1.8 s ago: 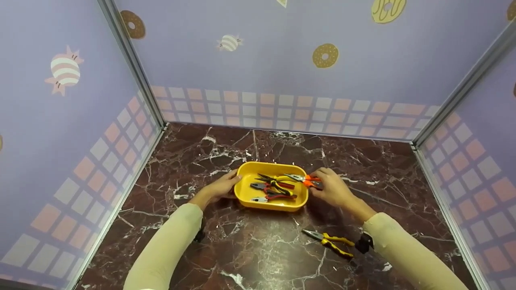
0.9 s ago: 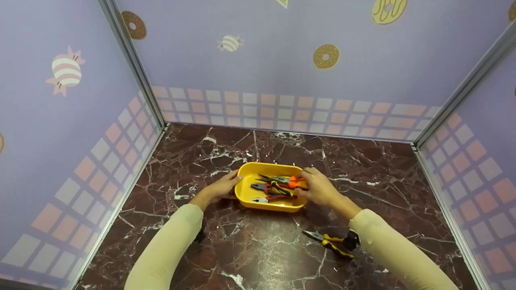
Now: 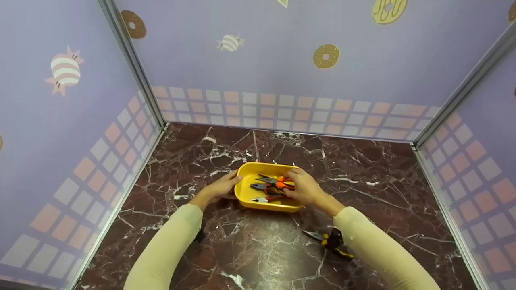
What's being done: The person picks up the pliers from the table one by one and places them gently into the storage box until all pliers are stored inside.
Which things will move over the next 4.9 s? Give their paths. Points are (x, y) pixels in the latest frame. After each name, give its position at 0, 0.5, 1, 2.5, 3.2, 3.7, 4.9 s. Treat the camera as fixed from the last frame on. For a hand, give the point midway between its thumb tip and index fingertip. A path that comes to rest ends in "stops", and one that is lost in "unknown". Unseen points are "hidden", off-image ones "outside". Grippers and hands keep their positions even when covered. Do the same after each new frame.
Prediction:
right hand: (279, 181) (276, 181) (276, 181) (287, 189) (292, 191) (295, 194) (305, 197)

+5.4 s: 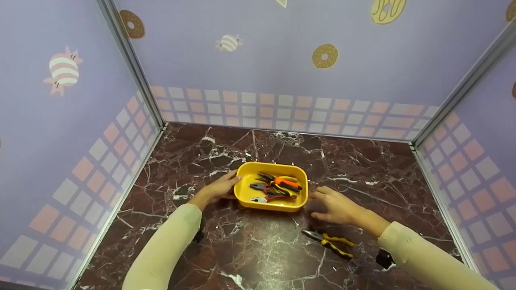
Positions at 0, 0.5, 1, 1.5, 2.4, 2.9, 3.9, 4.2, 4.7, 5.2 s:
yellow and black long-nose pliers: (327, 240) (327, 240) (327, 240) (327, 240) (327, 240) (326, 228) (324, 225) (322, 219) (318, 214) (314, 212)
right hand: (306, 202) (309, 210) (315, 222) (319, 227) (323, 234) (324, 225) (327, 223) (324, 216) (319, 211) (314, 210)

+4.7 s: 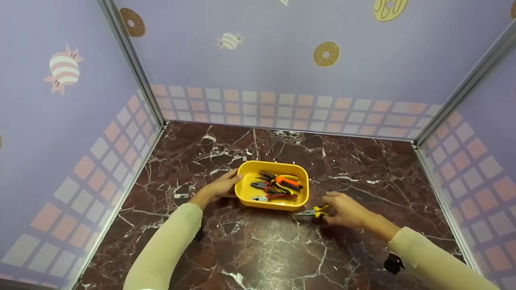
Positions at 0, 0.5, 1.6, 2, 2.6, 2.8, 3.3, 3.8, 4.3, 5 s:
yellow and black long-nose pliers: (318, 213) (315, 211) (303, 210) (298, 207) (292, 200) (289, 199) (285, 195) (281, 191) (277, 190) (270, 188)
right hand: (320, 210) (315, 209) (303, 206) (297, 203) (291, 199) (289, 198) (285, 193) (281, 189) (276, 187) (270, 186)

